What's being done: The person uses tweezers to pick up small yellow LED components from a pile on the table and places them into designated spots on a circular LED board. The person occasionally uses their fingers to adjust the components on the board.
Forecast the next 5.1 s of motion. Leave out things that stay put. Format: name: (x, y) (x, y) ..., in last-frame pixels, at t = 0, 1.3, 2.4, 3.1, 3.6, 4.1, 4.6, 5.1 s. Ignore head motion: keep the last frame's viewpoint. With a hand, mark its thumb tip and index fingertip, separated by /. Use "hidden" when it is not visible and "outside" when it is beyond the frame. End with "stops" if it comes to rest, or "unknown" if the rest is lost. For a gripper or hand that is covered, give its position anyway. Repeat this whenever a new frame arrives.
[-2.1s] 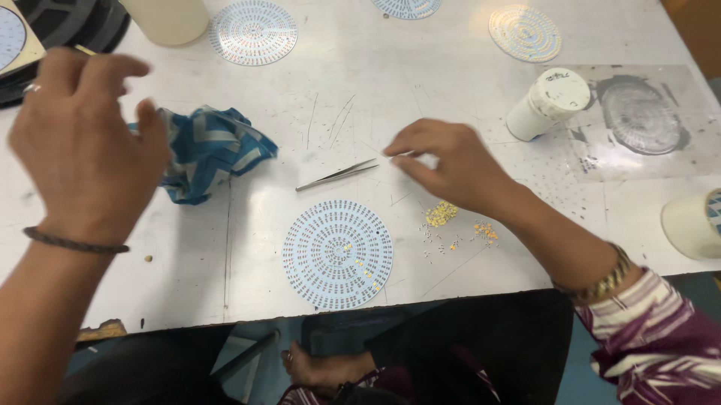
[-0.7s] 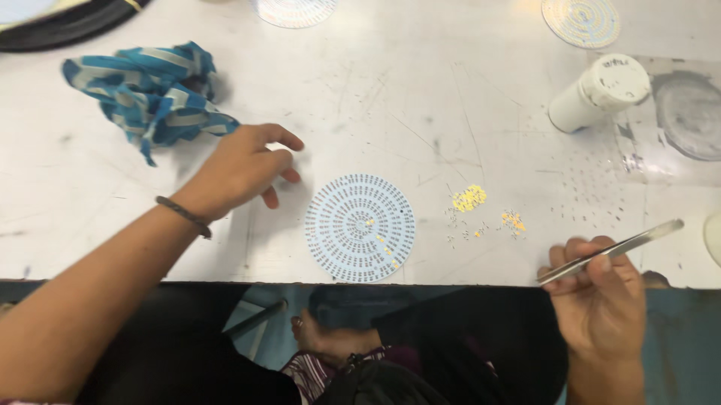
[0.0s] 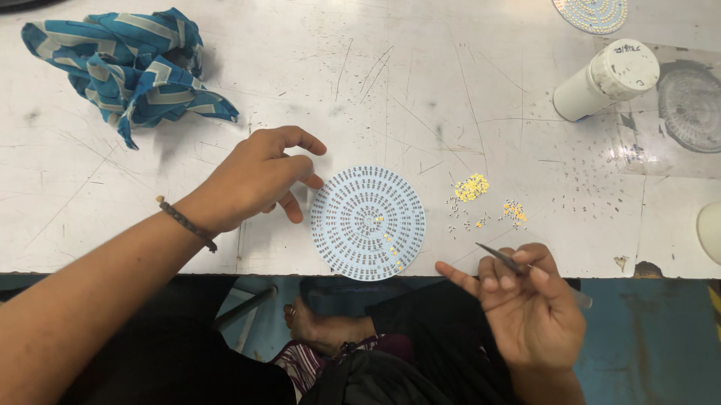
metal tweezers: (532, 275) (480, 266) (616, 236) (562, 262) (526, 258) (514, 243) (520, 232) (528, 240)
large pale blue circular LED board: (367, 223) (366, 213) (378, 236) stops
left hand: (307, 169)/(320, 154) (323, 161)/(327, 131) (328, 174)/(339, 154) (336, 168)/(346, 150) (329, 172)/(340, 154) (330, 171)/(340, 155) (329, 172)/(339, 159) (327, 173)/(335, 161)
right hand: (536, 271)/(520, 261) (486, 265)/(467, 259) (579, 247)/(612, 226) (558, 266)/(524, 249) (511, 254)/(507, 252) (484, 243)/(494, 239) (493, 224)/(502, 219) (506, 234)/(509, 231)

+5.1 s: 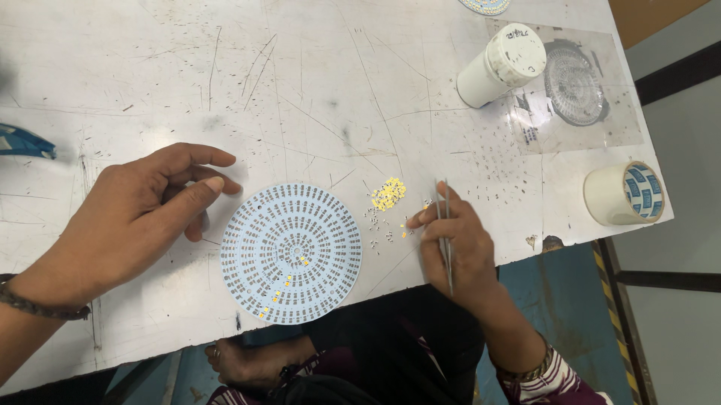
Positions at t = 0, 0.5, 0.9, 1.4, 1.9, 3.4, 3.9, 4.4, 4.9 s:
metal tweezers: (445, 237) (448, 224) (424, 223) (443, 213) (437, 220) (423, 217) (445, 222) (445, 220) (471, 254)
left hand: (212, 190)/(223, 170) (216, 190)/(224, 170) (211, 191)/(222, 170) (215, 187)/(221, 171) (214, 191)/(221, 173) (218, 193)/(221, 177) (220, 194)/(223, 178) (225, 196)/(228, 181) (227, 196)/(226, 182)
right hand: (424, 229)/(427, 230) (413, 227)/(430, 220) (408, 215)/(414, 210) (415, 216)/(430, 212) (411, 212)/(426, 212) (410, 214)/(419, 212) (412, 225)/(424, 219) (413, 216)/(435, 219) (436, 240)/(454, 250)

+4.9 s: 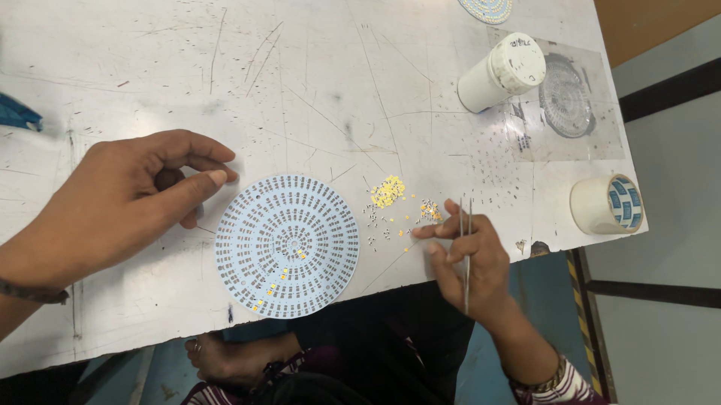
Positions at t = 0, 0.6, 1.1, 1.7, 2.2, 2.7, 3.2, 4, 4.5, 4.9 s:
metal tweezers: (466, 255) (437, 248) (447, 245) (460, 244) (518, 216) (515, 219) (498, 247) (488, 248) (460, 254) (468, 235)
right hand: (432, 240)/(451, 250) (409, 234)/(425, 243) (411, 238)/(429, 237) (423, 237)/(448, 241) (469, 216)/(506, 206) (467, 221)/(501, 210) (484, 233)/(487, 236) (472, 239)/(475, 240) (443, 246)/(448, 249) (450, 226)/(452, 229)

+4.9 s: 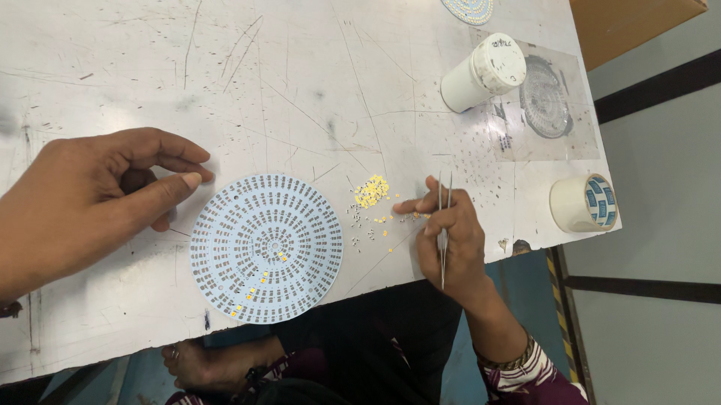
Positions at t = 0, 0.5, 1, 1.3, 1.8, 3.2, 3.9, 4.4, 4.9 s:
metal tweezers: (444, 231) (437, 247) (432, 255) (439, 230) (449, 249) (491, 173) stops
left hand: (191, 184)/(194, 163) (188, 184)/(194, 163) (193, 181)/(196, 161) (192, 179)/(196, 160) (194, 181)/(195, 162) (188, 183)/(191, 168) (171, 200)/(180, 181) (171, 195)/(180, 180) (175, 192)/(182, 176)
right hand: (427, 222)/(429, 226) (422, 235)/(425, 243) (419, 245)/(420, 255) (427, 221)/(427, 213) (434, 235)/(433, 238) (420, 247)/(425, 211) (379, 246)/(376, 208) (374, 239)/(372, 224) (378, 268)/(401, 238)

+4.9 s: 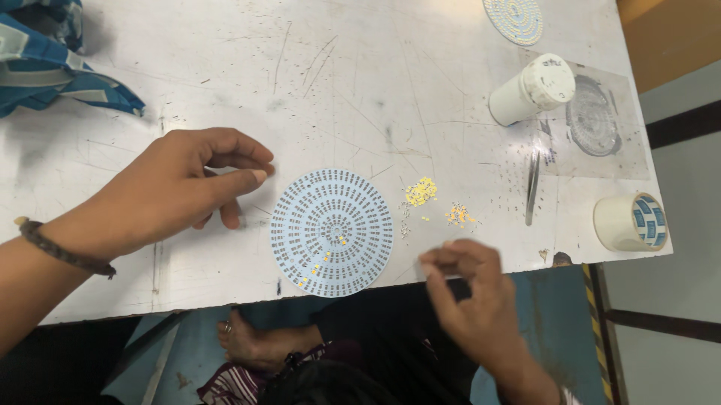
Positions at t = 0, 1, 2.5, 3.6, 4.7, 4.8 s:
large pale blue circular LED board: (331, 232) (289, 213) stops
left hand: (265, 180)/(267, 168) (180, 162)/(186, 144) (178, 164)/(180, 151) (174, 172)/(179, 159) (230, 148)/(230, 141) (230, 149)/(231, 144)
right hand: (427, 266)/(452, 239) (454, 227)/(442, 187) (455, 227)/(439, 188) (423, 249)/(404, 226) (409, 173)/(394, 167) (409, 173)/(397, 168)

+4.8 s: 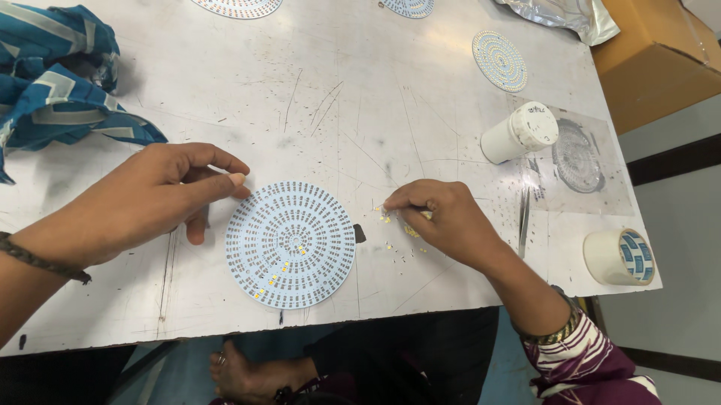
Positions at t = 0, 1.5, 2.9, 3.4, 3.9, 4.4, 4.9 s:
left hand: (241, 185)/(241, 181) (264, 184)/(261, 179) (263, 184)/(259, 178) (267, 184)/(258, 181) (263, 187)/(261, 181) stops
right hand: (403, 208)/(391, 203) (433, 268)/(411, 239) (428, 232)/(388, 204) (431, 232)/(390, 204) (432, 260)/(395, 233) (436, 256)/(397, 238) (415, 255)/(409, 247)

